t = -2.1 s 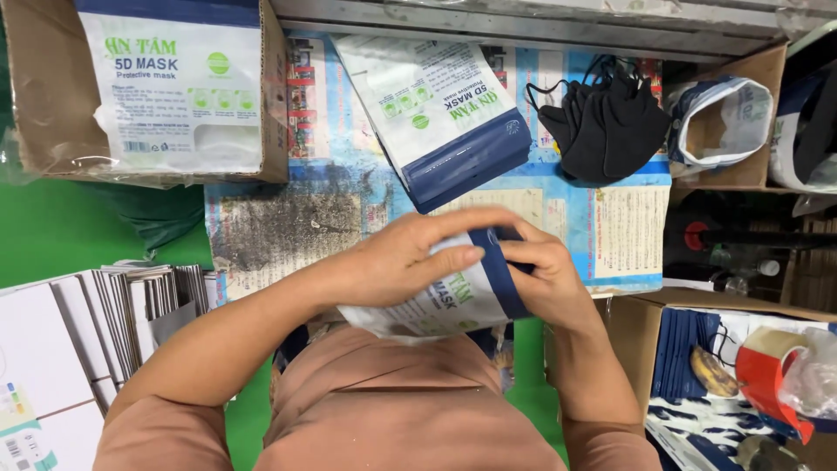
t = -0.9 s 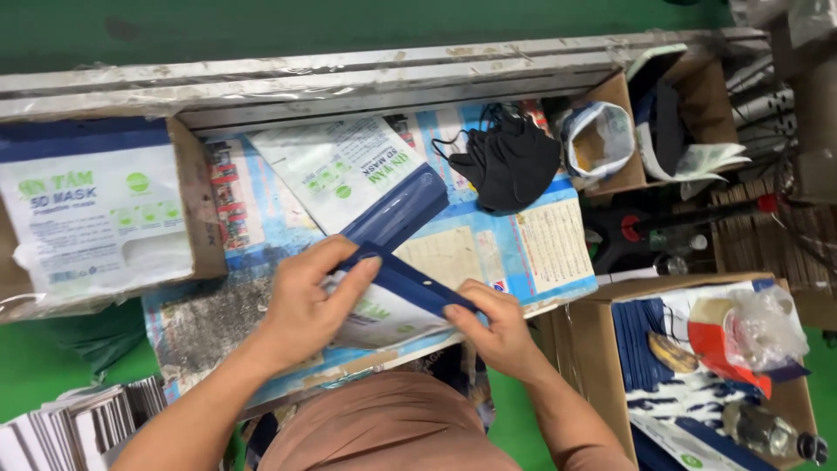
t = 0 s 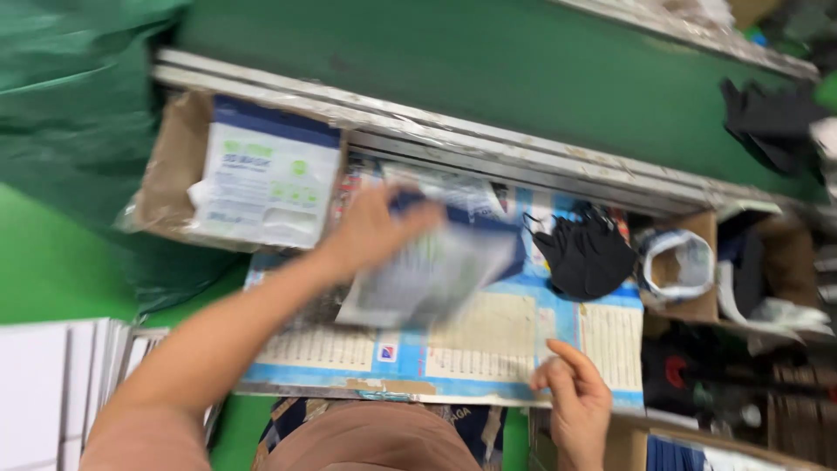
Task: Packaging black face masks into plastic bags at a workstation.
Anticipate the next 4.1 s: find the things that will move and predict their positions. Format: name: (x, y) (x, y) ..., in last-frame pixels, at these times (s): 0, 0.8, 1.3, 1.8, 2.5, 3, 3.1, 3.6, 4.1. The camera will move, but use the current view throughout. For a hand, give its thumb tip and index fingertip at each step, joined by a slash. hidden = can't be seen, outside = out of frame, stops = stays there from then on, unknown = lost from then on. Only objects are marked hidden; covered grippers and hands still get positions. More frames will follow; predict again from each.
bunch of black face masks: (772, 124) (772, 124) (772, 124) (772, 124) (640, 91) (481, 265) (464, 291) (471, 374) (440, 352)
left hand: (432, 213)/(421, 192) (447, 298)/(450, 290) (429, 304)/(427, 296) (391, 232)/(385, 224) (388, 234)/(383, 225) (453, 296)/(445, 264) (437, 315)/(429, 270) (362, 272)/(422, 316) (426, 353)/(433, 323)
right hand: (544, 369)/(543, 347) (526, 296)/(527, 275) (563, 138)/(595, 109) (558, 134)/(597, 89) (642, 115)/(647, 99) (480, 326)/(499, 276) (475, 346)/(497, 286) (488, 380)/(489, 336) (450, 353)/(454, 321)

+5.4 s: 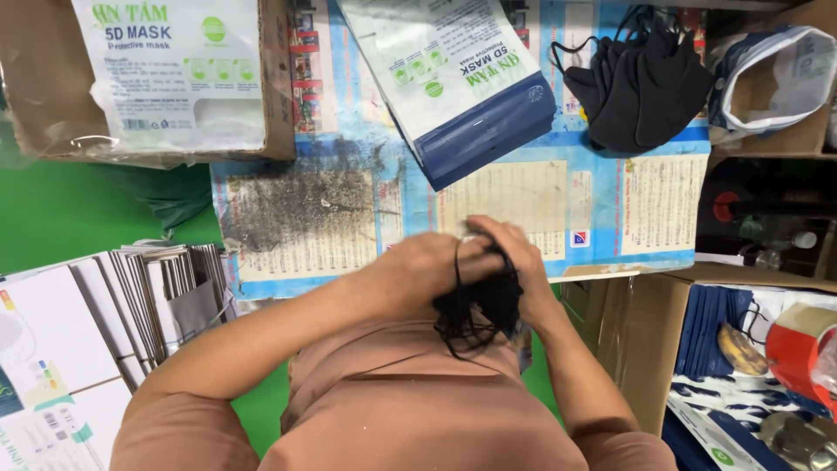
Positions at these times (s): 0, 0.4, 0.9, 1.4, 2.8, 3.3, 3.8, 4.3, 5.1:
white and blue mask bag: (451, 81) (451, 81) (448, 66) (483, 84) (475, 316) (504, 299) (475, 259) (485, 252) hidden
bunch of black face masks: (481, 298) (548, 207) (554, 190) (520, 165) hidden hidden hidden hidden hidden
left hand: (457, 288)/(494, 260) (470, 178)/(486, 149) (468, 134)/(471, 120) (472, 130)/(472, 125) (498, 313)/(498, 293) (511, 303)/(495, 291) (486, 224)/(477, 213) (493, 248)/(485, 234) unknown
right hand: (473, 267)/(471, 219) (520, 226)/(523, 205) (515, 203)/(515, 185) (495, 188)/(507, 160) (520, 300)/(535, 269) (503, 292)/(506, 277) (540, 273)/(542, 269) (534, 282)/(535, 278) (601, 199)/(585, 225)

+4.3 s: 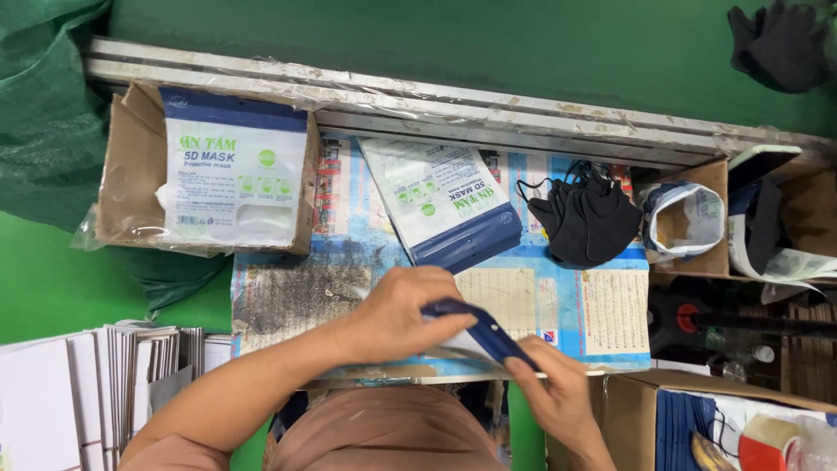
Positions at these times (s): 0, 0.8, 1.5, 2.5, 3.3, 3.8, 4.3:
bunch of black face masks: (782, 47) (782, 47) (782, 47) (782, 47) (563, 138) (420, 291) (429, 324)
right hand: (505, 364)/(506, 360) (557, 296)/(547, 319) (534, 62)/(546, 51) (592, 62)/(649, 2) (561, 216)/(565, 197) (415, 329)/(429, 284) (442, 343)/(447, 312)

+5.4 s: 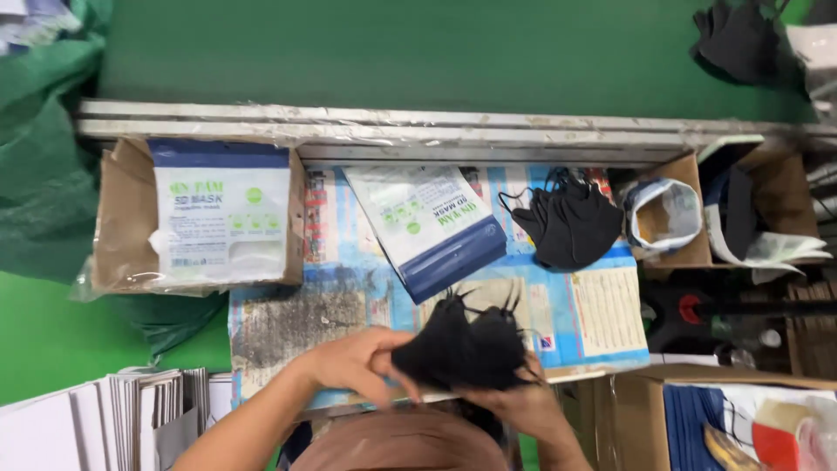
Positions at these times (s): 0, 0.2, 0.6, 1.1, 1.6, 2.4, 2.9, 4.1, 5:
white and blue mask bag: (426, 228) (426, 228) (426, 228) (428, 229) (427, 229) (428, 215) (427, 216) (475, 385) (444, 365)
bunch of black face masks: (464, 348) (450, 388) (463, 380) (534, 302) (519, 306) (511, 276) (504, 297) hidden hidden
left hand: (388, 387)/(439, 358) (430, 397)/(450, 363) (437, 349)/(461, 335) (449, 275)/(445, 272) (451, 269)/(448, 266) (447, 259)/(448, 252) (457, 287)/(453, 279) (463, 389)/(460, 350) (458, 330)/(446, 330)
right hand: (458, 393)/(459, 370) (461, 389)/(459, 349) (472, 365)/(464, 324) (503, 308)/(497, 295) (491, 314)/(490, 296) (480, 292)/(482, 270) (470, 301)/(472, 280) (492, 384)/(493, 369) (486, 369)/(488, 361)

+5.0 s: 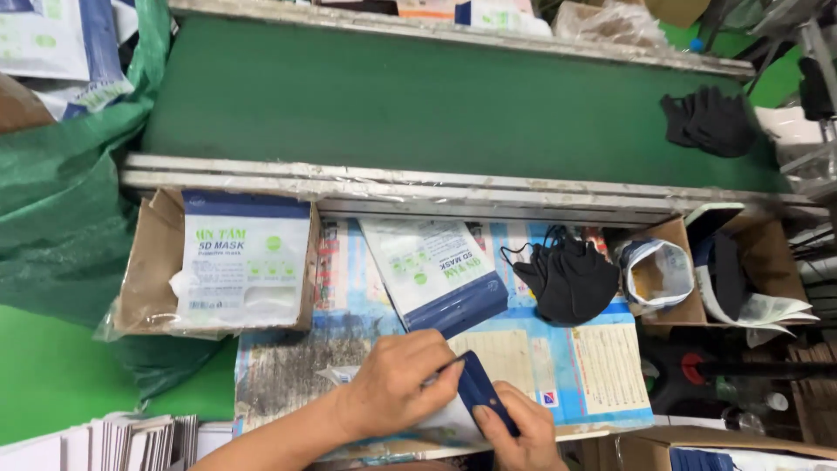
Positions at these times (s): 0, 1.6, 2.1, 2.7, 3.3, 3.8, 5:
white and blue mask bag: (442, 406) (454, 371) hidden hidden hidden hidden hidden
bunch of black face masks: (709, 122) (709, 122) (709, 122) (709, 122) (580, 90) (406, 315) (517, 396)
left hand: (456, 367)/(444, 367) (436, 335)/(431, 313) (284, 189)/(291, 193) (390, 333)/(387, 328) (388, 337)/(384, 331) (408, 354)/(404, 328) (372, 368)/(424, 374)
right hand: (483, 411)/(485, 403) (543, 394)/(544, 390) (515, 343)/(512, 340) (502, 157)/(533, 97) (590, 128)/(593, 115) (440, 380)/(455, 306) (493, 438)/(473, 377)

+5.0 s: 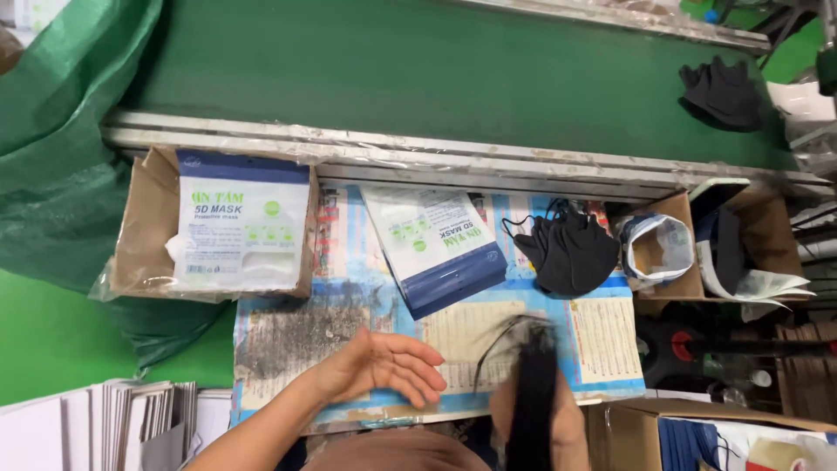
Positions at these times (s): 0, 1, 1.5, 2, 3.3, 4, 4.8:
white and blue mask bag: (434, 249) (434, 249) (434, 249) (447, 237) (427, 238) (442, 254) (438, 349)
bunch of black face masks: (534, 386) (440, 388) (550, 301) (539, 299) (513, 310) (527, 323) hidden
left hand: (383, 350)/(433, 356) (433, 400)/(448, 371) (445, 296)/(451, 279) (450, 277)/(453, 271) (434, 278)/(437, 272) (474, 328)/(475, 317) (501, 410)/(507, 365)
right hand: (503, 423)/(483, 360) (440, 391)/(447, 344) (509, 329)/(503, 318) (502, 310)/(498, 298) (482, 317)/(486, 300) (493, 324)/(489, 313) (491, 388)/(489, 368)

